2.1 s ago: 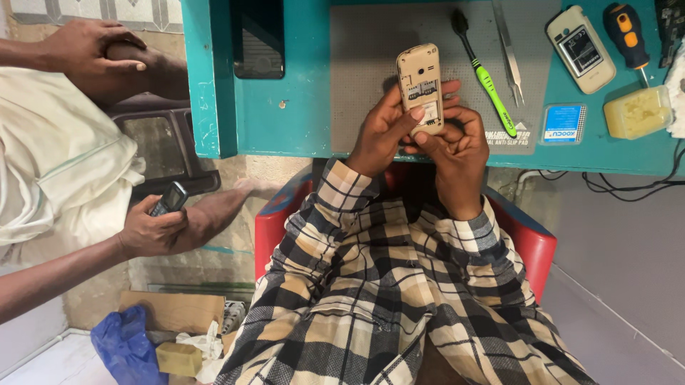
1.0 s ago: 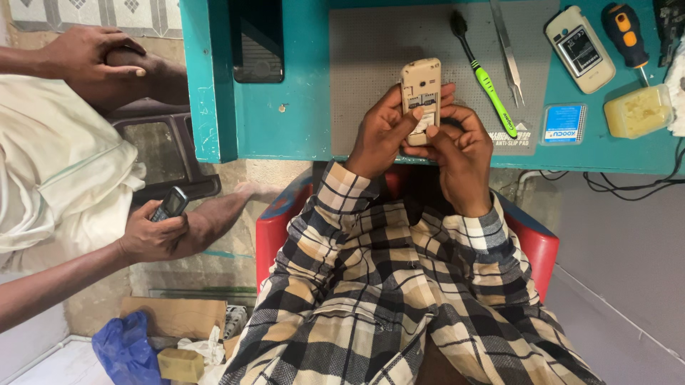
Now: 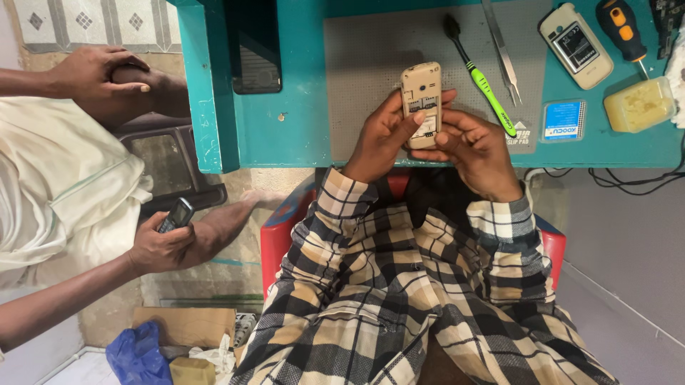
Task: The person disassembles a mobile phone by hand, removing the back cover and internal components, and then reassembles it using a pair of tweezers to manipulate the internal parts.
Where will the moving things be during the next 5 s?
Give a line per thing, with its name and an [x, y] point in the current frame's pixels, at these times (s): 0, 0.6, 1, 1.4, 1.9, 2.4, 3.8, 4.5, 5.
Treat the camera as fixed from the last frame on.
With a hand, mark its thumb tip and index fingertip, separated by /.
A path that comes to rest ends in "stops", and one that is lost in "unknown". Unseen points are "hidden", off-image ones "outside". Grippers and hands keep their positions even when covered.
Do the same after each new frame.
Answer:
left hand: [421, 114]/[435, 85] [423, 116]/[435, 87] [422, 120]/[429, 80] [427, 123]/[431, 86] [430, 121]/[434, 85] [431, 124]/[434, 80] [430, 120]/[433, 89] [428, 120]/[432, 82] [415, 111]/[434, 83]
right hand: [439, 133]/[427, 112] [436, 137]/[430, 112] [433, 143]/[432, 106] [434, 141]/[435, 105] [436, 137]/[435, 105] [438, 120]/[435, 108] [433, 100]/[427, 93] [440, 118]/[433, 108] [447, 117]/[434, 108]

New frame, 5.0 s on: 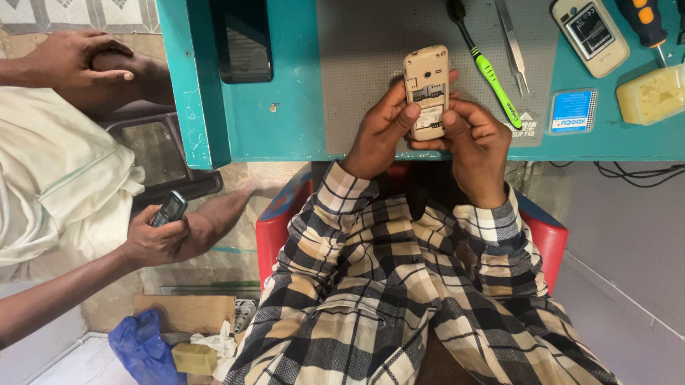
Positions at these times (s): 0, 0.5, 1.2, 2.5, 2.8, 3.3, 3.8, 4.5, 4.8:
phone body with blue circuit board: [427, 92] [430, 96] [438, 91] [434, 88] [428, 83] [433, 82] [429, 83] [433, 93] [434, 107]
beige inner phone housing: [427, 91] [430, 94] [438, 91] [434, 87] [428, 82] [433, 81] [429, 82] [433, 93] [434, 108]
left hand: [415, 106]/[436, 74] [419, 104]/[441, 79] [413, 105]/[429, 84] [414, 103]/[414, 63] [408, 100]/[408, 60] [414, 104]/[409, 61] [414, 100]/[408, 59] [412, 117]/[412, 72] [413, 129]/[417, 85]
right hand: [449, 112]/[436, 101] [447, 114]/[434, 108] [460, 113]/[441, 103] [455, 118]/[443, 105] [446, 128]/[435, 125] [450, 123]/[438, 131] [455, 120]/[434, 131] [448, 127]/[435, 121] [444, 129]/[433, 121]

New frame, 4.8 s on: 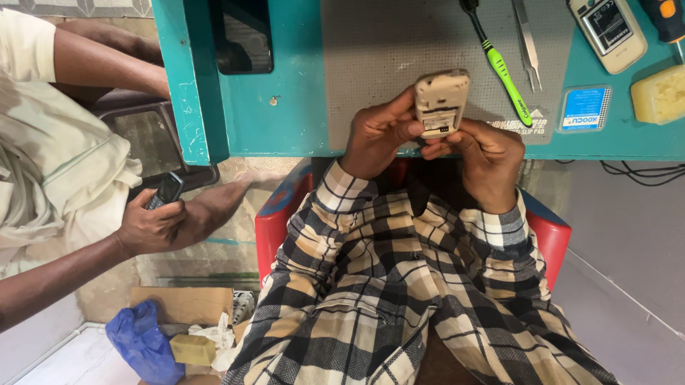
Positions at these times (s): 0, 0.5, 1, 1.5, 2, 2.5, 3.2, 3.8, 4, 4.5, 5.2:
phone body with blue circuit board: [441, 105] [439, 119] [435, 103] [444, 87] [451, 85] [449, 85] [453, 84] [455, 84] [456, 84] [448, 83] [444, 85]
beige inner phone housing: [441, 106] [439, 122] [435, 104] [444, 87] [451, 84] [449, 83] [453, 84] [455, 84] [456, 84] [448, 83] [444, 85]
small metal shield plate with white label: [438, 121] [436, 120] [435, 120] [444, 112] stops
left hand: [419, 127]/[424, 81] [417, 135]/[427, 100] [413, 120]/[420, 76] [424, 111]/[420, 65] [430, 105]/[428, 59] [434, 107]/[427, 61] [433, 110]/[430, 62] [435, 108]/[431, 63] [434, 109]/[431, 64] [427, 107]/[424, 60] [424, 108]/[419, 64]
right hand: [452, 129]/[439, 119] [453, 130]/[442, 123] [447, 134]/[439, 122] [458, 114]/[472, 92] [448, 110]/[467, 87] [451, 108]/[469, 83] [452, 108]/[468, 87] [454, 105]/[470, 87] [453, 105]/[469, 86] [458, 109]/[466, 88] [457, 105]/[462, 94]

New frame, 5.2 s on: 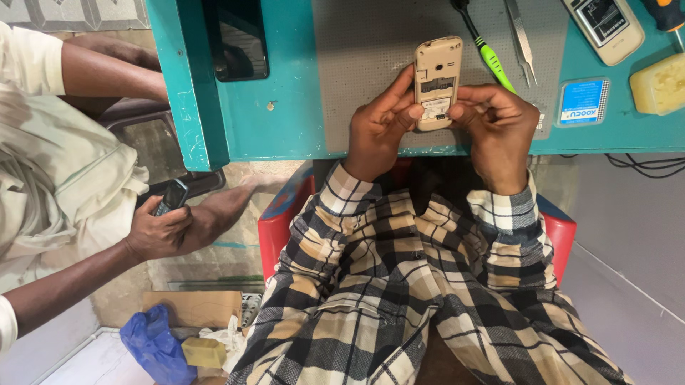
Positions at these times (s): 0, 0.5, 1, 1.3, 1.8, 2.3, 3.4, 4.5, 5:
phone body with blue circuit board: [437, 84] [437, 84] [438, 87] [439, 91] [419, 115] [421, 119] [433, 110] [423, 96] [408, 91]
beige inner phone housing: [437, 84] [437, 84] [438, 87] [439, 92] [419, 118] [421, 122] [433, 114] [423, 96] [408, 90]
left hand: [417, 109]/[411, 65] [418, 109]/[410, 64] [418, 111]/[412, 66] [420, 111]/[420, 68] [425, 129]/[422, 99] [419, 132]/[419, 113] [412, 129]/[420, 99] [409, 119]/[396, 57] [412, 109]/[396, 46]
right hand: [451, 105]/[455, 93] [450, 105]/[456, 94] [455, 102]/[457, 94] [454, 103]/[463, 98] [458, 120]/[451, 106] [439, 119]/[458, 105] [455, 102]/[469, 91] [465, 99]/[468, 74] [438, 130]/[448, 92]

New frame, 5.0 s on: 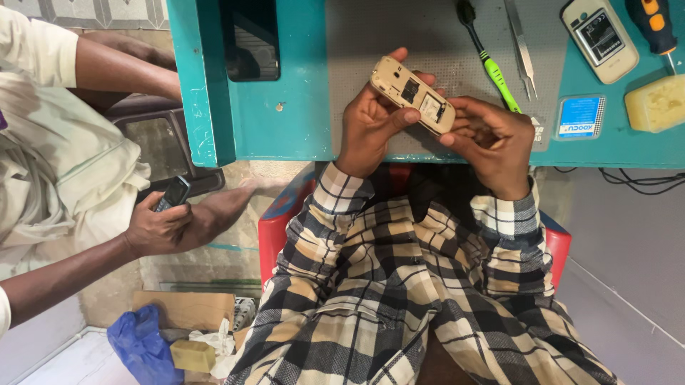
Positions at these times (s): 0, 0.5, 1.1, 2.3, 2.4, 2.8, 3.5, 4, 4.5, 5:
phone body with blue circuit board: [413, 95] [412, 99] [410, 92] [406, 91] [402, 90] [413, 102] [419, 108] [410, 93] [407, 87] [410, 87]
beige inner phone housing: [413, 94] [413, 96] [411, 90] [411, 89] [407, 88] [421, 101] [451, 101] [534, 33] stops
left hand: [417, 112]/[403, 52] [417, 113]/[404, 55] [430, 122]/[412, 65] [424, 123]/[410, 67] [424, 120]/[406, 62] [429, 137]/[416, 67] [425, 127]/[418, 64] [407, 103]/[413, 63] stops
right hand: [441, 134]/[451, 97] [442, 133]/[452, 98] [415, 103]/[415, 76] [405, 104]/[418, 84] [404, 106]/[416, 82] [418, 128]/[416, 76] [448, 87]/[445, 57] [574, 9]/outside [420, 134]/[441, 94] [418, 126]/[434, 92]

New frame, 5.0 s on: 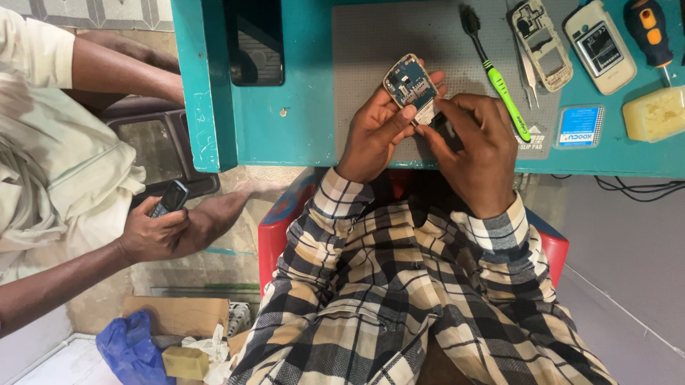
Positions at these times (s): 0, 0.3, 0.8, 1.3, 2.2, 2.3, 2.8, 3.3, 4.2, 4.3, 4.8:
small metal shield plate with white label: [426, 112] [428, 116] [433, 123] [483, 113] [475, 107] [476, 108] [476, 108] [477, 106] [480, 101] [481, 107] [482, 131]
left hand: [410, 107]/[417, 66] [413, 110]/[422, 70] [417, 108]/[424, 74] [409, 103]/[415, 67] [405, 103]/[410, 65] [405, 103]/[410, 65] [405, 104]/[411, 66] [405, 102]/[411, 66] stops
right hand: [423, 132]/[441, 99] [423, 133]/[439, 100] [428, 126]/[449, 110] [490, 107]/[492, 91] [461, 123]/[466, 100] [462, 127]/[466, 102] [469, 133]/[466, 112] [472, 130]/[467, 108] [474, 126]/[470, 107] [471, 132]/[472, 110] [491, 143]/[493, 116]

